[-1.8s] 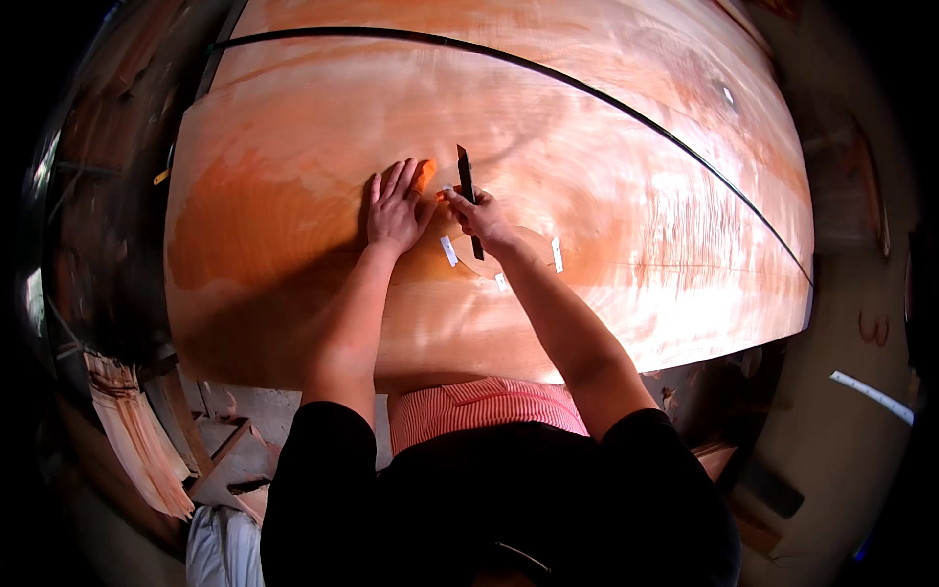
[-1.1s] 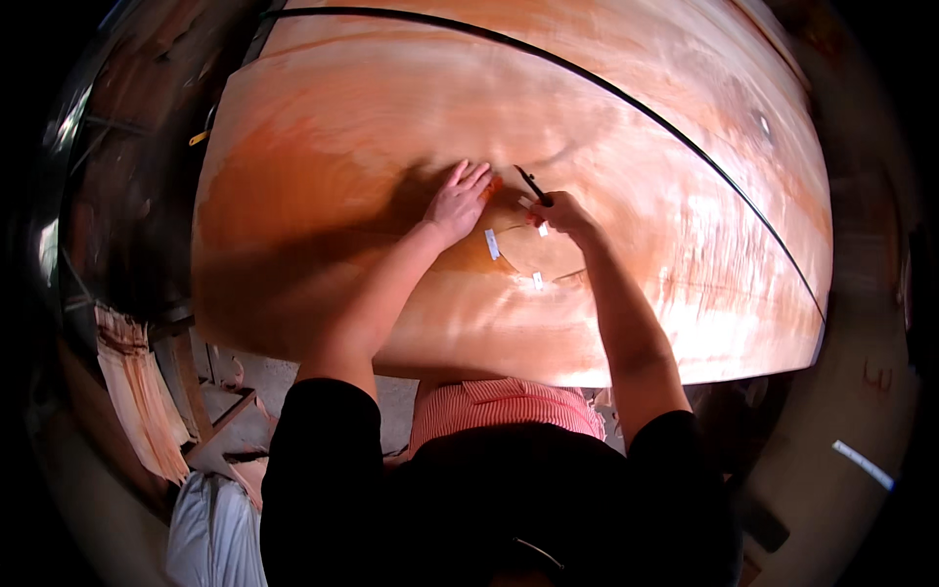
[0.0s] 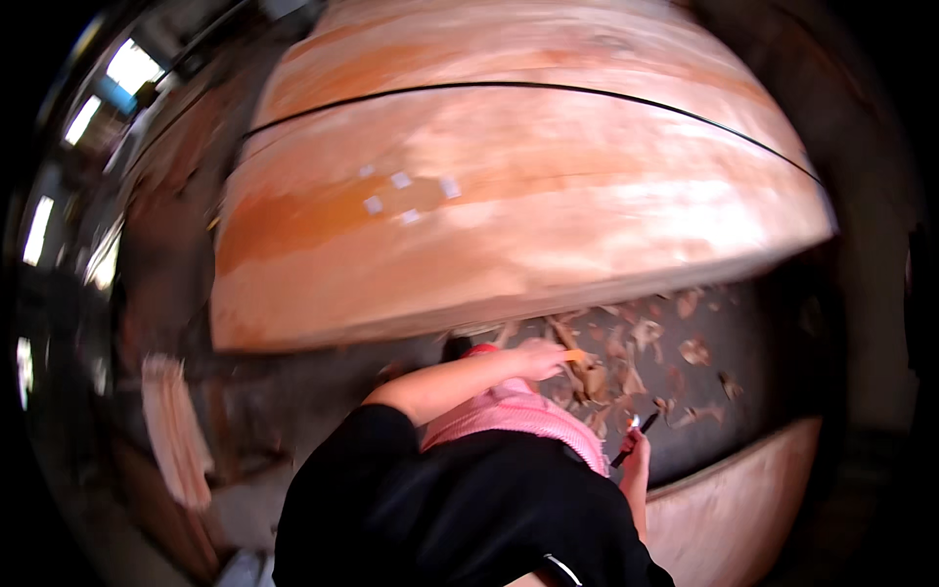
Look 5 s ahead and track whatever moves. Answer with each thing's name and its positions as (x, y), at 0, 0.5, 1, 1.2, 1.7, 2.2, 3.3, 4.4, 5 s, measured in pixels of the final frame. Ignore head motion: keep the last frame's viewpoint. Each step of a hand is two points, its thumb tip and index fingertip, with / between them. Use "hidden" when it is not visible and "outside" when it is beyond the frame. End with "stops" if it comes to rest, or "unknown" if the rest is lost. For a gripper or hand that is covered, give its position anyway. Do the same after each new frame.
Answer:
black utility knife: (635, 437) (680, 416) (747, 399) (773, 384) (825, 286) (821, 204) (794, 159) (818, 195) (804, 261)
left hand: (557, 372)/(559, 360) (607, 330)/(603, 322) (752, 301)/(747, 296) (775, 287)/(771, 283) (786, 232)/(782, 231) (785, 157)/(779, 140) (790, 162)/(787, 154) (784, 153)/(785, 156) (799, 250)/(794, 246)
right hand: (635, 425)/(628, 424) (678, 407)/(674, 410) (746, 387)/(744, 388) (772, 374)/(769, 375) (820, 280)/(819, 284) (817, 204)/(816, 207) (791, 158)/(791, 162) (815, 191)/(812, 194) (805, 262)/(800, 263)

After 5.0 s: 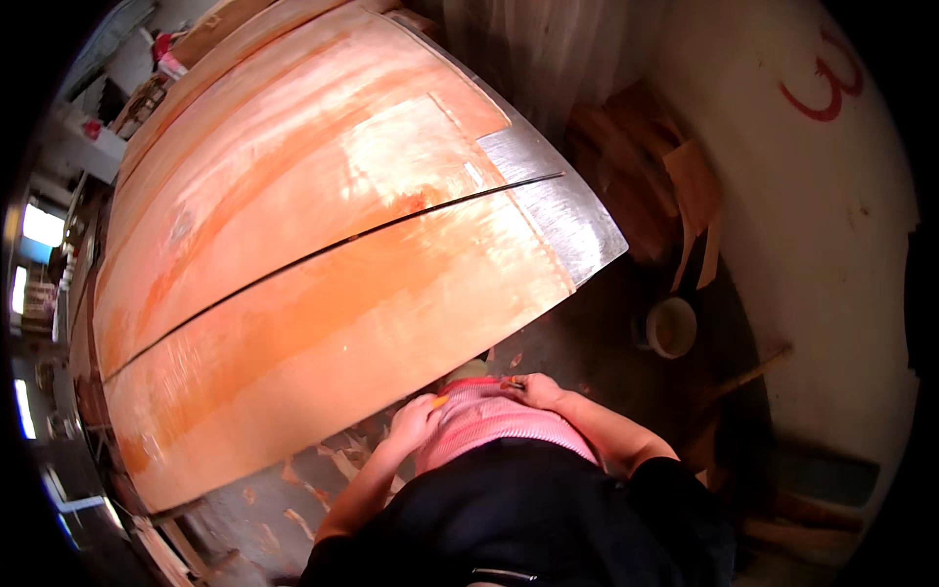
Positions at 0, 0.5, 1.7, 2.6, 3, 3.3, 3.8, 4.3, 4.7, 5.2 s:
black utility knife: (514, 384) (520, 434) (263, 507) (177, 497) (150, 474) (148, 475) (147, 475) (136, 461) stops
long thin black rod: (315, 254) (315, 254) (315, 254) (315, 254) (315, 254) (315, 254) (315, 254) (315, 254) (315, 254) (109, 391)
left hand: (437, 415)/(438, 403) (432, 536)/(428, 529) outside (198, 566)/(197, 563) (183, 547)/(183, 542) (169, 525)/(171, 521) (139, 481)/(142, 478) (118, 450)/(119, 447) (105, 400)/(102, 392) (110, 404)/(111, 401)
right hand: (508, 392)/(507, 386) (521, 447)/(522, 440) (265, 511)/(268, 508) (177, 496)/(175, 495) (148, 471)/(144, 465) (147, 472)/(142, 464) (147, 476)/(143, 465) (138, 465)/(134, 456) stops

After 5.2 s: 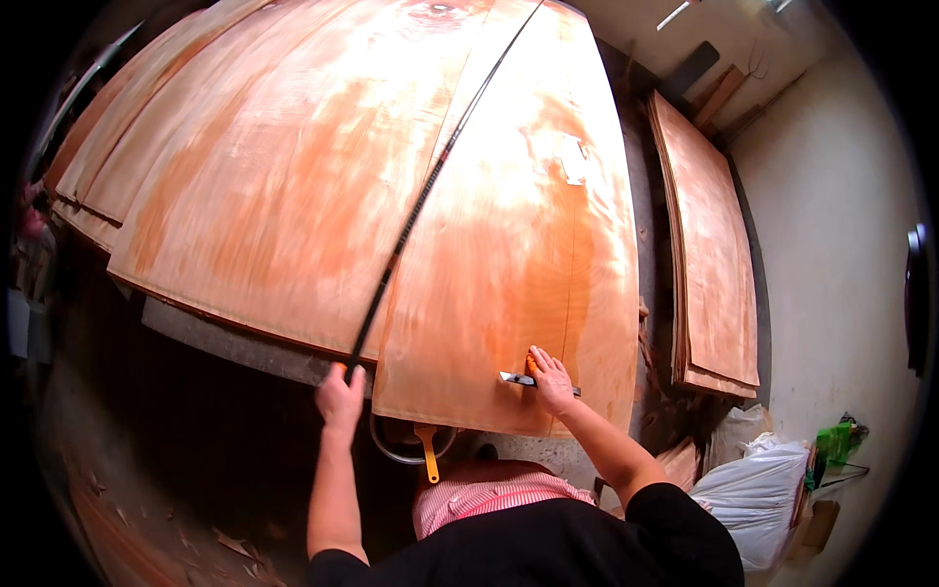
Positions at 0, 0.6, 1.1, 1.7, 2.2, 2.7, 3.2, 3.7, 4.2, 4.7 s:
black utility knife: (528, 382) (436, 423) (587, 370) (609, 430) (585, 421) (671, 416) (735, 435) (766, 382) (782, 369) (785, 382)
long thin black rod: (433, 176) (513, 271) (560, 254) (514, 448) (579, 455) (660, 455) (742, 441) (766, 396) (775, 386) (781, 398)
wood veneer sheet with taped patch: (514, 198) (514, 198) (567, 264) (592, 222) (622, 223) (666, 218) (741, 283) (727, 254) (741, 279) (758, 297)
left hand: (359, 372)/(347, 375) (495, 479)/(489, 476) (534, 472)/(533, 473) (518, 453)/(519, 460) (584, 476)/(571, 463) (565, 445)/(564, 442) (645, 417)/(637, 415) (646, 356)/(635, 364) (666, 332)/(655, 343) (709, 350)/(707, 347)
right hand: (540, 379)/(532, 364) (412, 439)/(398, 427) (573, 374)/(567, 358) (605, 424)/(599, 415) (570, 430)/(577, 421) (659, 416)/(658, 423) (747, 413)/(748, 422) (767, 373)/(767, 379) (774, 365)/(775, 371) (780, 382)/(781, 386)

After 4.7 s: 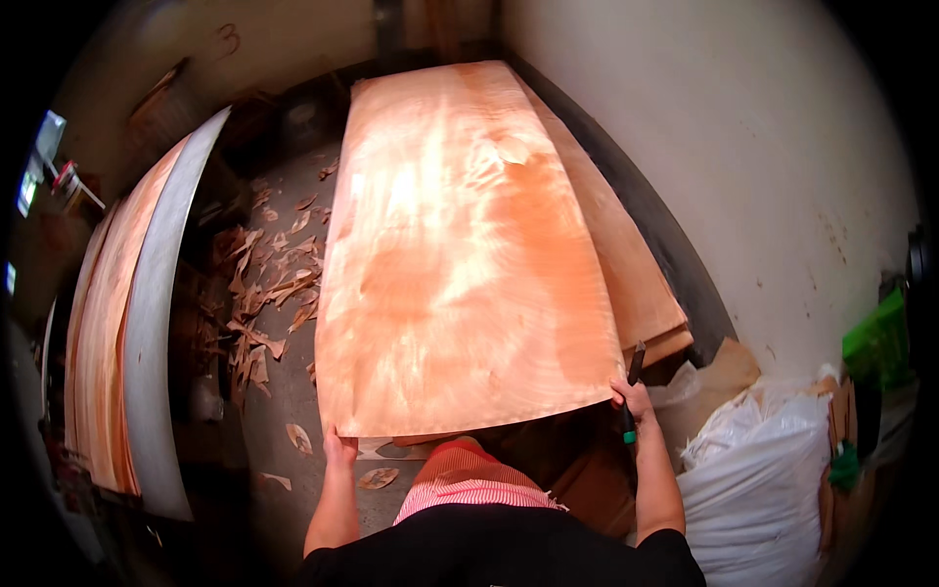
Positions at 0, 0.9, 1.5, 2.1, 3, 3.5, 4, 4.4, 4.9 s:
black utility knife: (634, 370) (662, 349) (648, 326) (640, 330) (642, 323) (645, 329) (632, 338) (650, 360) (717, 416)
long thin black rod: (627, 420) (665, 386) hidden hidden hidden hidden hidden hidden (704, 369)
wood veneer sheet with taped patch: (455, 242) (508, 211) (486, 246) (463, 292) (457, 312) (466, 315) (505, 322) (528, 282) (564, 234)
left hand: (329, 420)/(340, 412) (415, 407)/(421, 402) (454, 397)/(458, 397) (395, 420)/(394, 420) (411, 416)/(414, 419) (409, 419)/(414, 422) (423, 421)/(425, 423) (446, 417)/(435, 424) (586, 382)/(578, 366)
right hand: (610, 380)/(615, 390) (651, 354)/(654, 357) (642, 330)/(648, 325) (634, 336)/(643, 331) (637, 333)/(646, 325) (636, 336)/(646, 326) (627, 343)/(638, 339) (641, 362)/(650, 362) (710, 413)/(717, 416)

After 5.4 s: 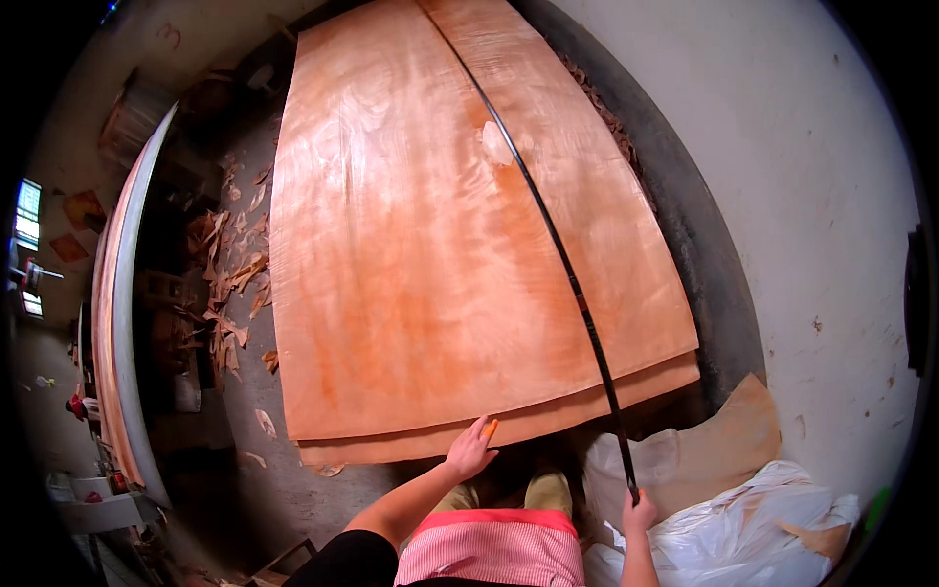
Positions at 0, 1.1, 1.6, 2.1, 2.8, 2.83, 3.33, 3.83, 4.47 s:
black utility knife: (634, 496) (573, 501) hidden hidden hidden hidden hidden hidden (363, 523)
long thin black rod: (555, 235) (515, 203) (386, 309) (345, 313) (441, 330) (454, 333) (530, 324) (401, 346) (241, 353)
left hand: (496, 451)/(494, 422) (364, 498)/(355, 476) (341, 543)/(332, 528) (333, 541)/(322, 524) (305, 553)/(301, 544) (306, 553)/(303, 544) (319, 548)/(318, 538) (330, 549)/(331, 541) (287, 537)/(288, 530)
right hand: (629, 492)/(636, 496) (564, 502)/(568, 508) (489, 549)/(501, 544) (470, 560)/(482, 555) (549, 572)/(560, 574) (554, 575)/(565, 577) (575, 573)/(582, 575) (499, 574)/(508, 577) (358, 521)/(367, 538)

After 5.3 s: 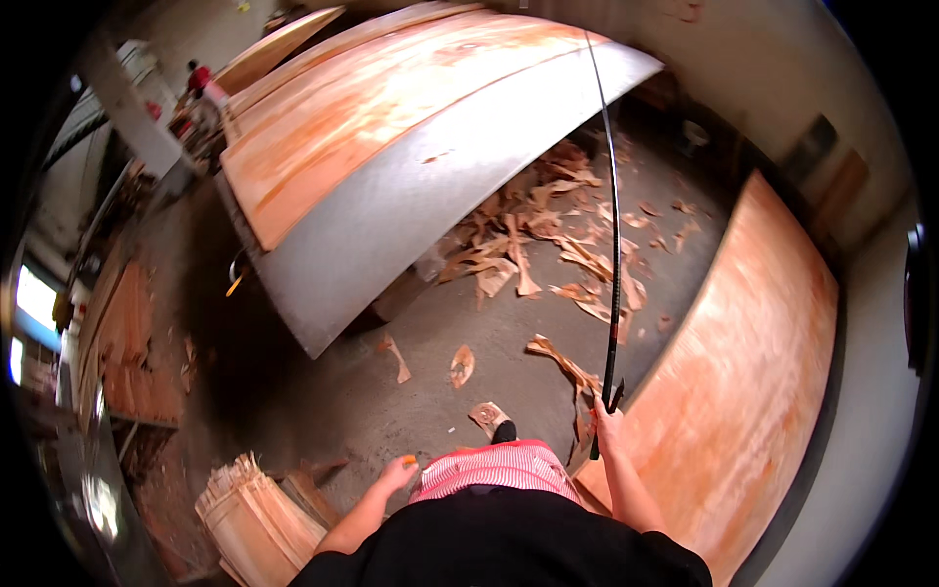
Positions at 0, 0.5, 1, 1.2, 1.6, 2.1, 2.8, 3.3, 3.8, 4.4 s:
black utility knife: (616, 398) (549, 302) (509, 259) (493, 249) (478, 236) (476, 220) (463, 206) (478, 210) (483, 209) (473, 199)
long thin black rod: (616, 220) (528, 153) (488, 117) (476, 113) (462, 105) (468, 115) (465, 111) (477, 114) (473, 94) (464, 96)
wood veneer sheet with dark knot: (389, 95) (389, 95) (389, 95) (317, 123) (312, 129) (333, 118) (359, 109) (358, 115) (345, 107) (335, 102)
left hand: (419, 464)/(413, 458) (335, 300)/(326, 296) (301, 235)/(282, 227) (285, 236)/(275, 237) (265, 220)/(273, 229) (273, 211)/(275, 217) (264, 206)/(274, 214) (262, 203)/(263, 222) (267, 193)/(271, 199) (259, 188)/(263, 193)
right hand: (598, 397)/(596, 412) (539, 303)/(532, 319) (500, 265)/(493, 281) (483, 251)/(479, 265) (470, 244)/(465, 258) (464, 233)/(464, 240) (449, 216)/(449, 224) (464, 221)/(462, 230) (470, 223)/(468, 230) (460, 210)/(458, 218)

